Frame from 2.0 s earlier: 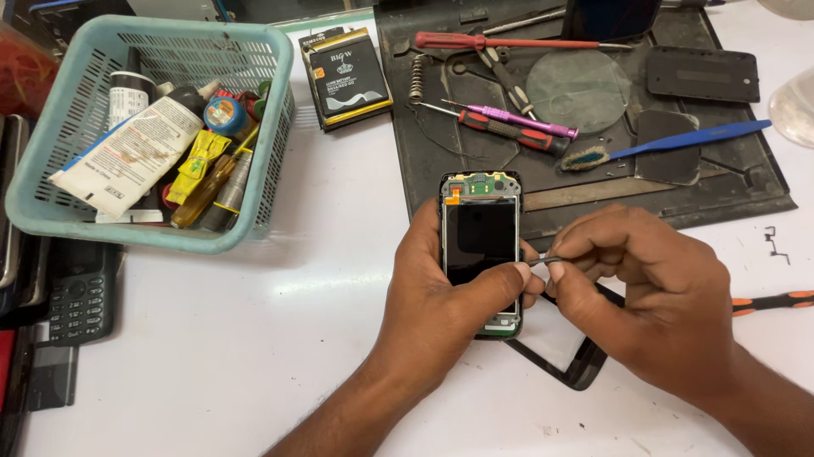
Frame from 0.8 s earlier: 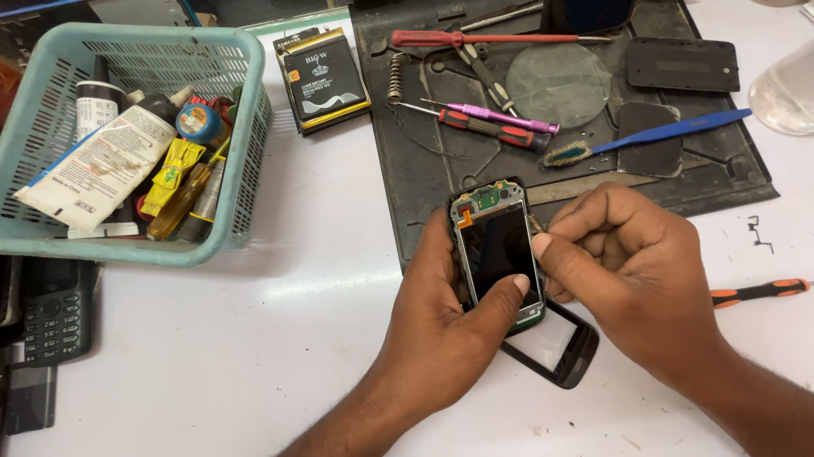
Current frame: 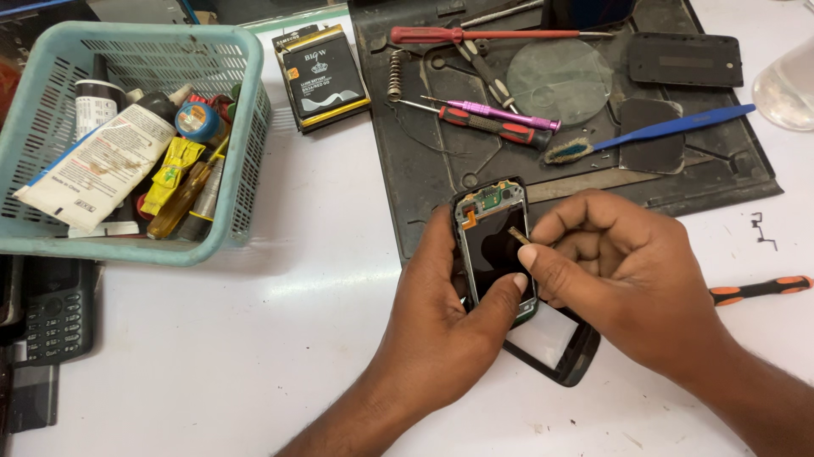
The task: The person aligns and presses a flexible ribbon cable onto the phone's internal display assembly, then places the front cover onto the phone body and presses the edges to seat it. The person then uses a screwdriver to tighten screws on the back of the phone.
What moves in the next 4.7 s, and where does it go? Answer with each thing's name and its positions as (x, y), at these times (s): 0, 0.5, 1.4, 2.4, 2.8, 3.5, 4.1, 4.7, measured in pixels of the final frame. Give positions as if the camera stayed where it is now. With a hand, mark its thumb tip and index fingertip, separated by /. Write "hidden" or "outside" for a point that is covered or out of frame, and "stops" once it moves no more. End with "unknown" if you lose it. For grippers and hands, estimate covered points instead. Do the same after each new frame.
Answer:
opened phone body with exposed display: (495, 255) (475, 248) (477, 242) (490, 256) (494, 260) (488, 264) (499, 268) (496, 269)
thin dark side-button strip: (520, 237) (535, 230) (560, 218) (527, 232) (535, 235) (530, 243) stops
left hand: (517, 281)/(504, 231) (500, 264)/(481, 200) (498, 262)/(473, 190) (511, 286)/(492, 216) (514, 288)/(493, 214) (506, 294)/(494, 223) stops
right hand: (535, 257)/(537, 246) (560, 229)/(550, 213) (578, 236)/(583, 237) (536, 255)/(545, 258) (544, 253)/(551, 265) (541, 272)/(539, 265) (545, 266)/(554, 269) (546, 267)/(543, 265)

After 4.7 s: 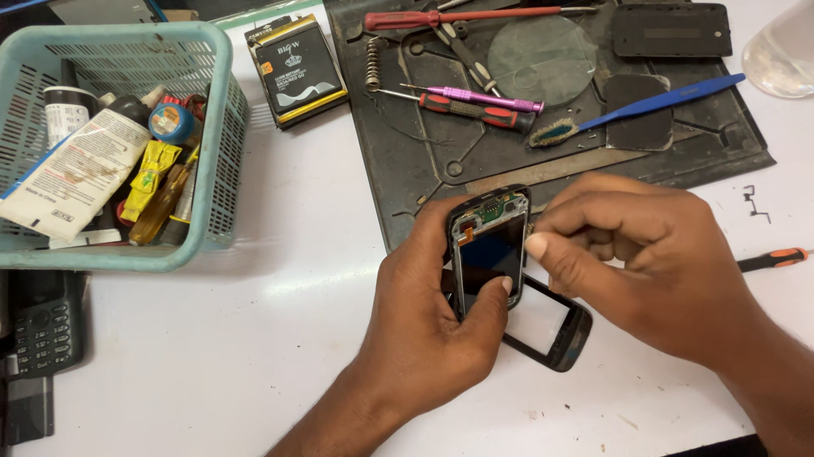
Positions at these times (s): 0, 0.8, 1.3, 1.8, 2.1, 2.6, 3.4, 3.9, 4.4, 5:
opened phone body with exposed display: (488, 256) (491, 273) (485, 273) (468, 290) (468, 298) (466, 303) (469, 301) (471, 297) (389, 218) (375, 184)
left hand: (502, 285)/(490, 208) (506, 300)/(499, 213) (491, 299)/(490, 210) (479, 282)/(489, 223) (487, 284)/(494, 230) (490, 292)/(489, 239) (475, 298)/(484, 225) (483, 296)/(485, 229) (396, 208)/(391, 152) (377, 166)/(368, 139)
right hand: (540, 252)/(537, 250) (544, 244)/(546, 251) (550, 230)/(538, 259) (536, 259)/(530, 276) (528, 266)/(524, 286) (523, 274)/(521, 285) (517, 272)/(525, 287) (519, 272)/(527, 283) (557, 202)/(545, 189) (447, 182)/(430, 163)

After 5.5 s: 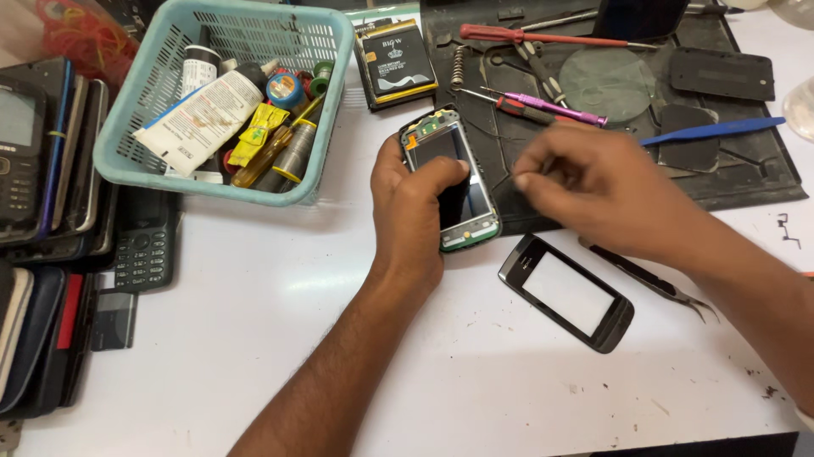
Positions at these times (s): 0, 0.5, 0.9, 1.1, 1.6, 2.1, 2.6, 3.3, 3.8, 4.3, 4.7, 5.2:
opened phone body with exposed display: (449, 180) (420, 175) (431, 176) (436, 178) (444, 181) (452, 184) (468, 201) (483, 212) (486, 212) stops
left hand: (457, 167)/(445, 134) (423, 162)/(415, 134) (436, 164)/(425, 135) (440, 165)/(433, 134) (449, 173)/(452, 131) (457, 174)/(459, 125) (476, 192)/(469, 147) (492, 204)/(470, 162) (498, 205)/(473, 164) (501, 208)/(475, 168) (503, 209)/(474, 169) (508, 210)/(476, 171)
right hand: (525, 190)/(521, 183) (479, 193)/(474, 179) (485, 188)/(473, 170) (482, 191)/(473, 178) (483, 199)/(483, 176) (582, 191)/(557, 185) (576, 219)/(566, 205) (559, 223)/(548, 205) (559, 224)/(541, 213) (560, 221)/(547, 218) (548, 228)/(538, 227) (554, 224)/(553, 207)

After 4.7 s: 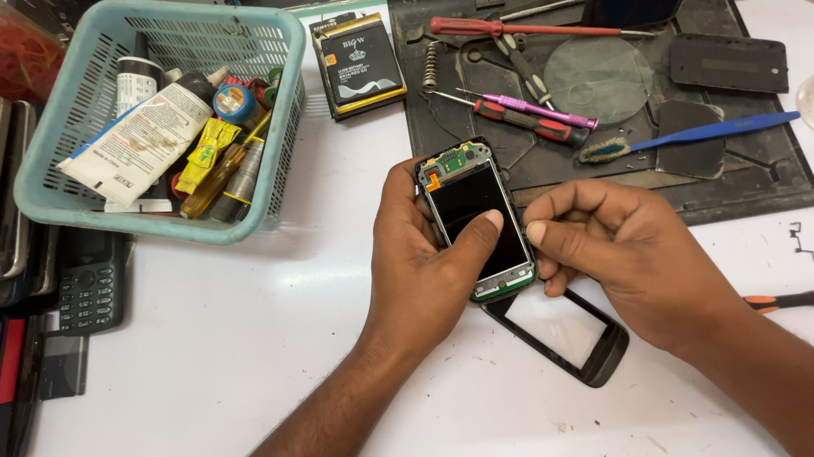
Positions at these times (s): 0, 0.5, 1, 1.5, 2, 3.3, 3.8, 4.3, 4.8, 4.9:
opened phone body with exposed display: (476, 220) (478, 222) (479, 223) (482, 220) (483, 222) (484, 226) (463, 250) (466, 261) (466, 251) (467, 248)
left hand: (490, 217)/(458, 173) (495, 218)/(460, 176) (497, 217)/(461, 174) (499, 216)/(460, 174) (501, 217)/(460, 178) (497, 219)/(464, 176) (469, 233)/(487, 195) (465, 243)/(497, 197) (478, 244)/(478, 173) (480, 241)/(473, 166)
right hand: (540, 233)/(530, 231) (547, 229)/(546, 210) (547, 229)/(545, 213) (559, 220)/(555, 206) (554, 226)/(556, 211) (547, 228)/(540, 244) (535, 270)/(515, 280) (529, 291)/(516, 302) (524, 279)/(516, 287) (522, 281)/(517, 285)

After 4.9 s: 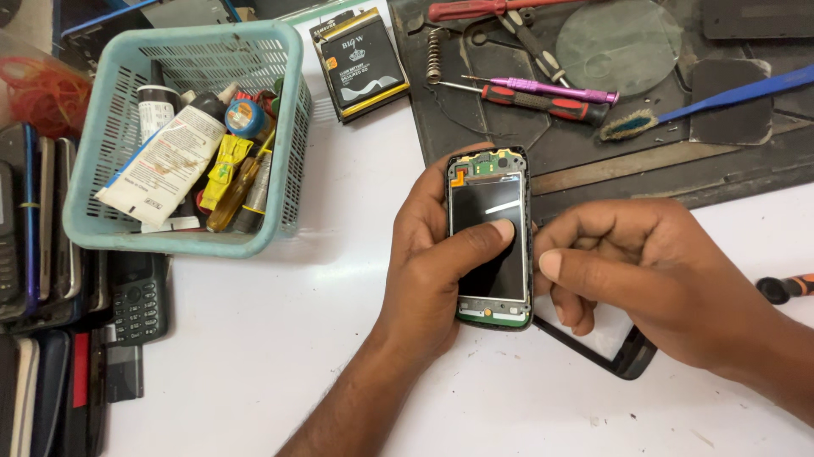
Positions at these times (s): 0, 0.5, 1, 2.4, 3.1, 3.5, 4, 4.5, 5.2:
opened phone body with exposed display: (490, 237) (496, 237) (496, 235) (493, 222) (449, 211) (458, 211) (467, 213) stops
tiny dark phone button piece: hidden hidden hidden hidden hidden hidden hidden (537, 229) (560, 226)
left hand: (501, 230)/(491, 152) (505, 227)/(496, 151) (511, 227)/(491, 151) (511, 215)/(476, 149) (457, 193)/(433, 140) (466, 196)/(445, 140) (473, 205)/(463, 139) (465, 210)/(473, 131) (470, 210)/(476, 131)
right hand: (552, 267)/(548, 271) (558, 257)/(551, 266) (565, 252)/(553, 264) (572, 227)/(560, 226) (580, 225)/(563, 205) (551, 238)/(547, 220) (547, 244)/(545, 221) (568, 222)/(537, 212) (566, 232)/(547, 212)

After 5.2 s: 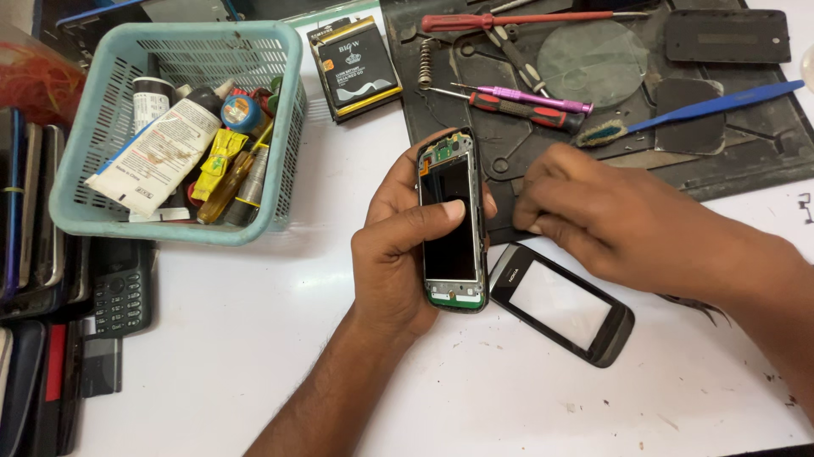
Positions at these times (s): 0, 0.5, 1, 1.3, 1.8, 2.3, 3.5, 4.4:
opened phone body with exposed display: (452, 220) (454, 223) (455, 224) (456, 225) (462, 225) (464, 225) (464, 225) (480, 231)
tiny dark phone button piece: (540, 229) (558, 227) (554, 239) (550, 240) (555, 222) (549, 224) (554, 220) (528, 254)
left hand: (456, 210)/(462, 138) (456, 213)/(462, 138) (456, 216)/(461, 142) (461, 218)/(464, 142) (470, 214)/(463, 145) (471, 214)/(464, 145) (472, 214)/(464, 146) (486, 215)/(478, 159)
right hand: (544, 236)/(527, 218) (578, 219)/(550, 219) (570, 234)/(553, 233) (569, 235)/(551, 235) (574, 218)/(563, 218) (570, 226)/(540, 211) (571, 222)/(554, 210) (550, 259)/(535, 238)

